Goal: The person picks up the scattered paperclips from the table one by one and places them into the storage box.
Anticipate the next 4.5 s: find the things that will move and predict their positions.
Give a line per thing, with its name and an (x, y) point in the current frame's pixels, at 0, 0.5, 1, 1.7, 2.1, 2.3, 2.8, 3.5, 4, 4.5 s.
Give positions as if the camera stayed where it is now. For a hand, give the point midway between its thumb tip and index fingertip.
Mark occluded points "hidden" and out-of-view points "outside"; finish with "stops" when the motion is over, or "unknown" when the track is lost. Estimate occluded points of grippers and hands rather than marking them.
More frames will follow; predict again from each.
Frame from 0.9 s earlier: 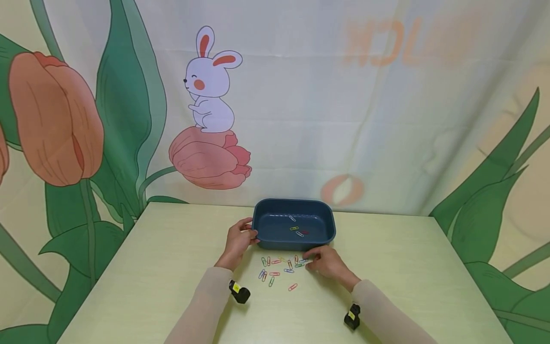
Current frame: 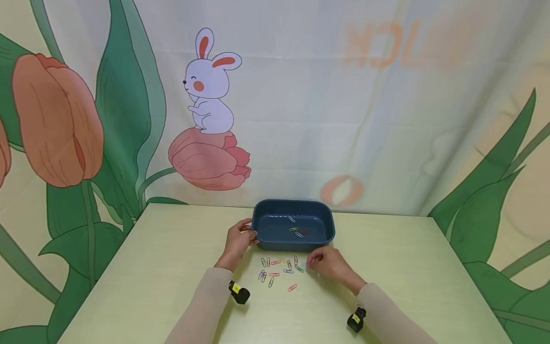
blue paperclip: (308, 266) (311, 258) (311, 238) (307, 220) (306, 215) (307, 214) (301, 226) stops
right hand: (300, 254) (301, 246) (302, 231) (297, 214) (296, 209) (297, 209) (297, 207) (298, 206) (295, 217) (291, 232)

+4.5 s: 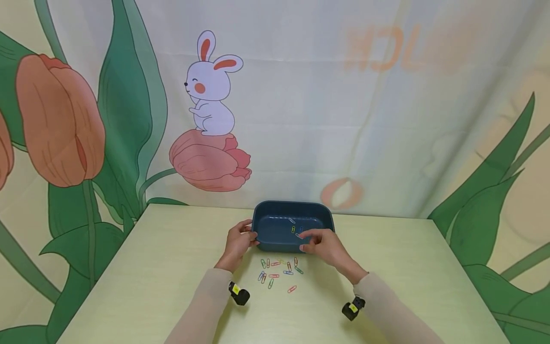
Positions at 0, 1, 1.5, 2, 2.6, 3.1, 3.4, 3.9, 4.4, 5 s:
pink paperclip: (292, 289) (292, 289) (292, 289) (292, 289) (291, 288) (292, 284) (294, 273) (296, 245) (294, 233) (292, 222)
right hand: (290, 235) (286, 263) (286, 271) (288, 275) (288, 275) (292, 271) (292, 261) (293, 239) (290, 229) (287, 217)

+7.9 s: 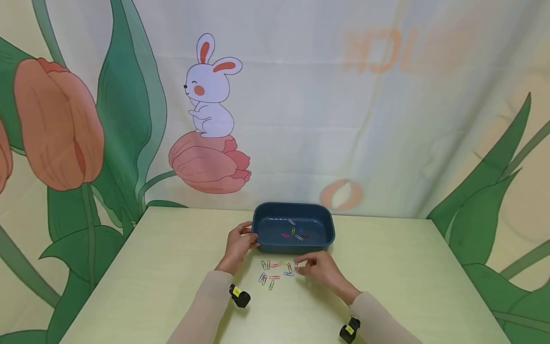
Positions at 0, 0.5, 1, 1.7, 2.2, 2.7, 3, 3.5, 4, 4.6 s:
green paperclip: (300, 271) (301, 271) (301, 272) (300, 275) (302, 268) (303, 253) (304, 244) (302, 229) (295, 219) (290, 232)
right hand: (288, 256) (291, 259) (292, 261) (296, 264) (297, 258) (298, 245) (299, 235) (296, 220) (290, 214) (287, 209)

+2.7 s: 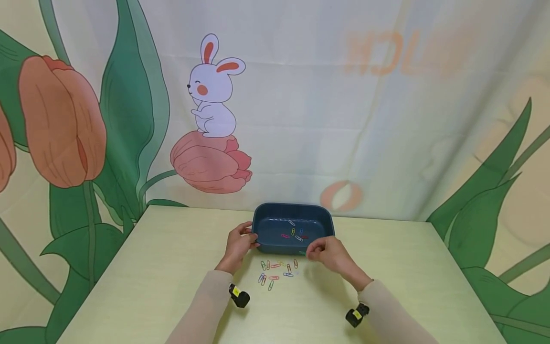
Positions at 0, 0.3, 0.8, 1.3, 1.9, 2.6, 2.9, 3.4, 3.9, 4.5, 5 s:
green paperclip: (302, 253) (304, 244) (302, 230) (295, 220) (289, 232) stops
right hand: (298, 246) (299, 236) (297, 221) (290, 214) (287, 209) (288, 217) (287, 225) (282, 240) (278, 256) (280, 264) (282, 266)

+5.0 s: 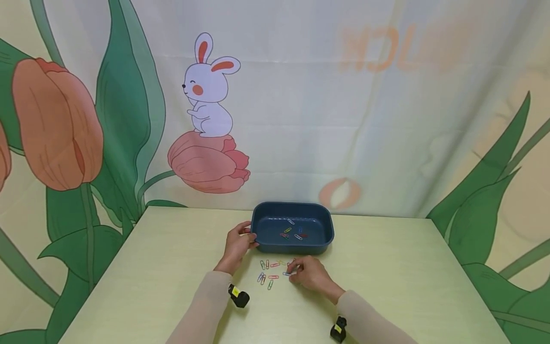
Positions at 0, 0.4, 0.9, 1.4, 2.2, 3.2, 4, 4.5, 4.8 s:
blue paperclip: (287, 274) (287, 278) (287, 277) (286, 279) (294, 270) (300, 233) (299, 214) (299, 214) (298, 219)
right hand: (281, 265) (283, 266) (283, 266) (284, 267) (289, 258) (294, 223) (293, 212) stops

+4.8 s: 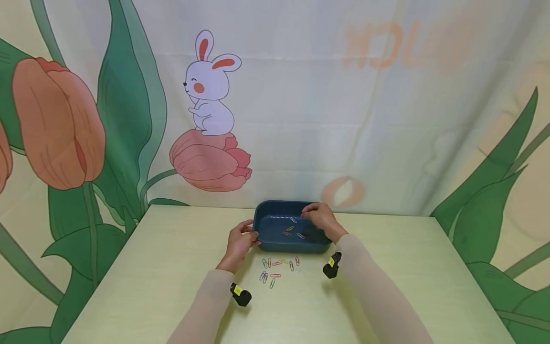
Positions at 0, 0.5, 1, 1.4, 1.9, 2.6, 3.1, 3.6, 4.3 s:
right hand: (293, 209) (293, 211) (292, 223) (294, 239) (295, 254) (295, 260) (296, 260) (293, 259) (296, 262)

